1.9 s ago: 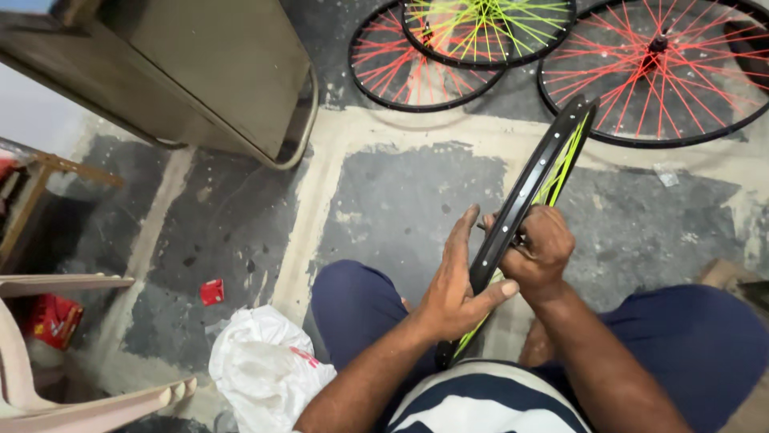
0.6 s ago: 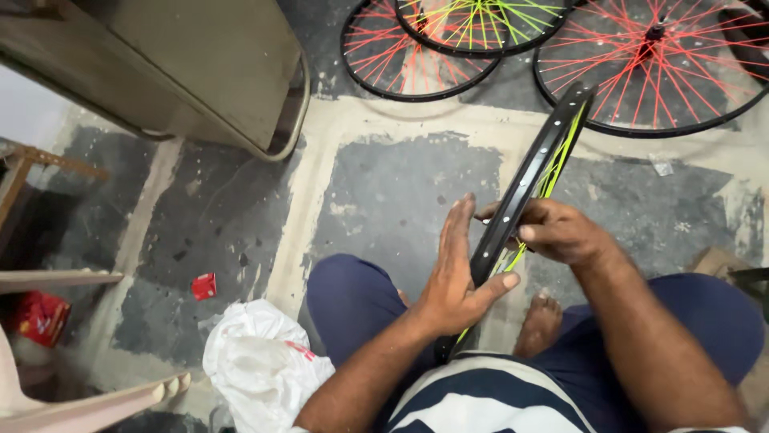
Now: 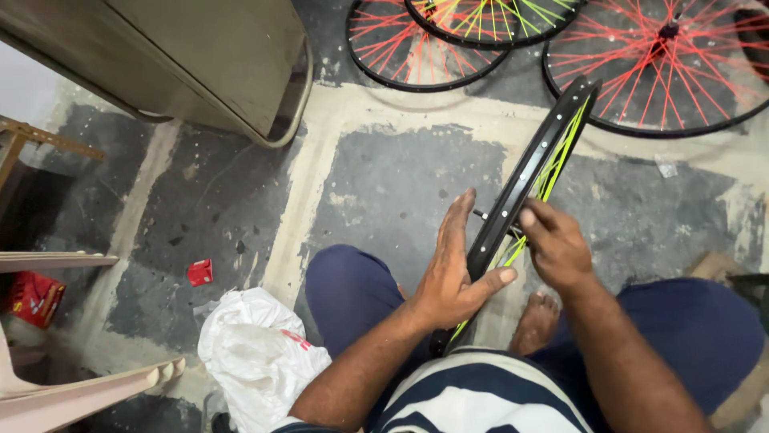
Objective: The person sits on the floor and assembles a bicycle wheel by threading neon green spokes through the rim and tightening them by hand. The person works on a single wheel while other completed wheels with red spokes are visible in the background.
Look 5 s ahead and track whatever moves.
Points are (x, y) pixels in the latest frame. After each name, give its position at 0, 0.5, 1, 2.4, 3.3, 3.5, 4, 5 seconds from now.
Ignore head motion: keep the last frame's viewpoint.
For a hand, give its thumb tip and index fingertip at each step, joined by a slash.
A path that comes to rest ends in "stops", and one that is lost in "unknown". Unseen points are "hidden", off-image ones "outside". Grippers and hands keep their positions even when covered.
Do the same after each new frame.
left hand: (509, 275)/(463, 199) (510, 277)/(461, 201) (508, 279)/(461, 202) (509, 275)/(462, 198) (515, 265)/(471, 184) (529, 209)/(507, 124) (492, 297)/(477, 221) (505, 270)/(491, 191)
right hand: (519, 217)/(504, 201) (503, 223)/(520, 216) (515, 234)/(493, 201) (518, 220)/(494, 196) (504, 225)/(518, 212) (516, 208)/(510, 205) (505, 239)/(499, 224) (528, 205)/(516, 192)

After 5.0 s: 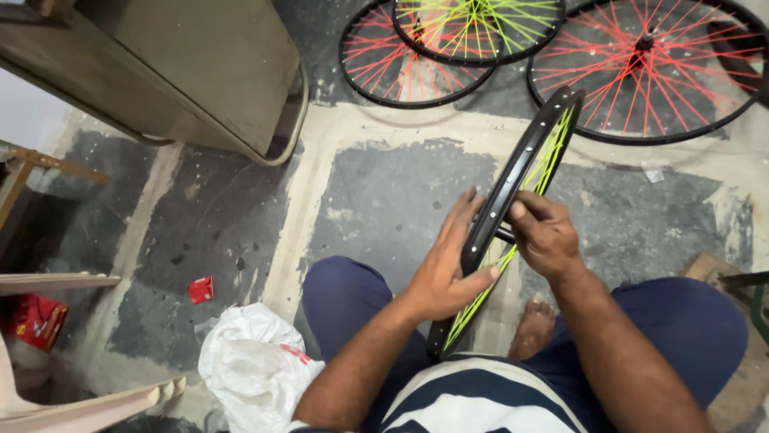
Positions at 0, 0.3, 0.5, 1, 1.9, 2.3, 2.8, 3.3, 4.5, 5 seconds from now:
left hand: (493, 271)/(476, 196) (506, 270)/(472, 195) (508, 268)/(471, 193) (507, 269)/(471, 193) (508, 270)/(470, 194) (505, 270)/(466, 196) (504, 266)/(464, 195) (503, 269)/(466, 199) (505, 271)/(467, 200) (505, 275)/(467, 204)
right hand: (514, 209)/(502, 197) (489, 225)/(498, 206) (498, 232)/(513, 222) (485, 220)/(496, 209) (514, 232)/(501, 212) (496, 228)/(494, 204) (499, 234)/(484, 211) (485, 219)/(510, 218) (492, 224)/(512, 211) (511, 227)/(494, 203)

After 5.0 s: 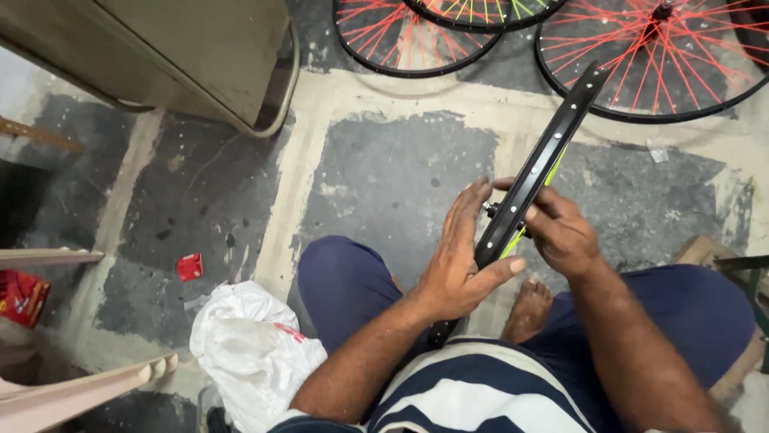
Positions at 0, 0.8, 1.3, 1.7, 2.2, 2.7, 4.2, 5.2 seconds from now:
left hand: (517, 268)/(480, 190) (517, 264)/(479, 186) (514, 260)/(477, 185) (514, 264)/(477, 187) (515, 262)/(478, 185) (514, 263)/(478, 186) (545, 198)/(517, 113) (505, 284)/(482, 197)
right hand: (525, 216)/(508, 190) (520, 224)/(510, 192) (522, 215)/(518, 195) (519, 228)/(503, 188) (514, 230)/(497, 184) (512, 220)/(520, 201) (522, 203)/(521, 201) (505, 189)/(530, 195)

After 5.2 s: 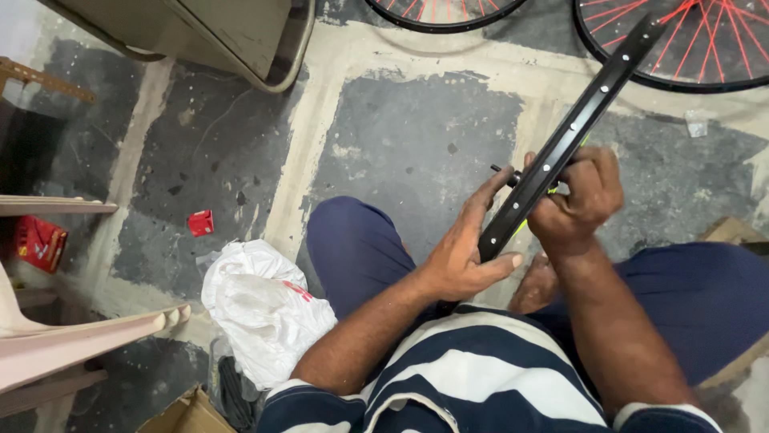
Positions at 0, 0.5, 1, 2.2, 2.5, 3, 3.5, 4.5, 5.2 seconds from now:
black bicycle wheel with neon green spokes: (547, 171) (538, 181) (536, 188) (533, 186) (533, 185) (537, 187) (537, 180) stops
left hand: (516, 262)/(496, 171) (535, 248)/(513, 165) (525, 250)/(490, 165) (525, 244)/(491, 161) (530, 248)/(494, 164) (533, 249)/(497, 161) (528, 245)/(495, 161) stops
right hand: (521, 163)/(548, 169) (537, 201)/(526, 169) (500, 179)/(508, 166) (532, 201)/(524, 174) (517, 196)/(516, 172) (537, 203)/(512, 174) (525, 200)/(528, 172) (533, 188)/(550, 180) (526, 187)/(543, 173)

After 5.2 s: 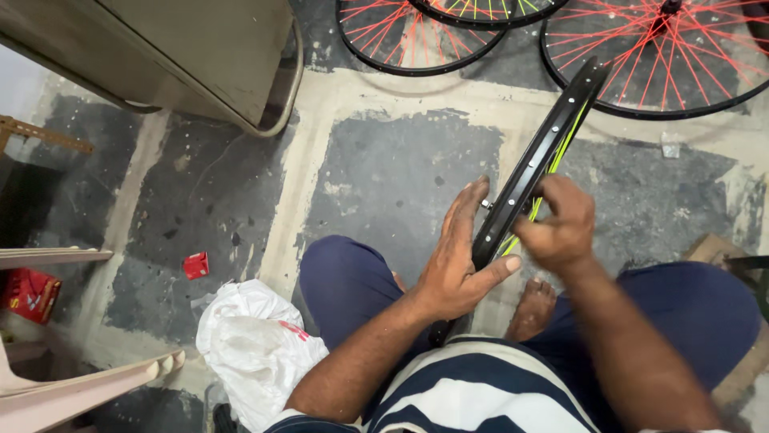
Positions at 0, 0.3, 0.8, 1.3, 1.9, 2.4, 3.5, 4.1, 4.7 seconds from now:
left hand: (514, 266)/(477, 188) (512, 263)/(473, 186) (513, 265)/(476, 187) (512, 267)/(475, 189) (512, 268)/(475, 190) (516, 267)/(478, 188) (513, 268)/(476, 188) (515, 262)/(475, 181) (493, 265)/(487, 184)
right hand: (510, 211)/(525, 198) (515, 215)/(518, 200) (515, 222)/(504, 187) (513, 228)/(502, 191) (523, 208)/(508, 191) (493, 205)/(526, 210) (514, 217)/(515, 201) (501, 218)/(513, 199) (524, 222)/(531, 205)

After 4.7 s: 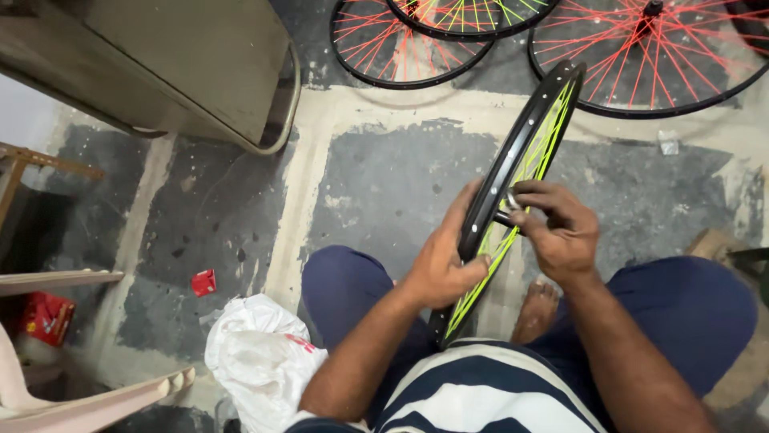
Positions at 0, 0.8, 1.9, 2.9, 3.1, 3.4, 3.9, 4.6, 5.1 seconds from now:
black bicycle wheel with neon green spokes: (506, 206) (508, 202) (509, 210) (500, 223) (504, 221) (507, 216) (504, 214) stops
left hand: (484, 263)/(475, 185) (497, 266)/(462, 186) (503, 272)/(464, 193) (498, 268)/(458, 191) (499, 267)/(460, 193) (502, 274)/(465, 198) (497, 271)/(459, 196) (495, 266)/(454, 192) (495, 266)/(456, 194)
right hand: (515, 220)/(520, 204) (503, 217)/(520, 197) (480, 212)/(500, 196) (517, 223)/(503, 194) (505, 222)/(506, 196) (492, 223)/(482, 206) (512, 234)/(490, 204) (509, 209)/(491, 188) (498, 213)/(512, 200)

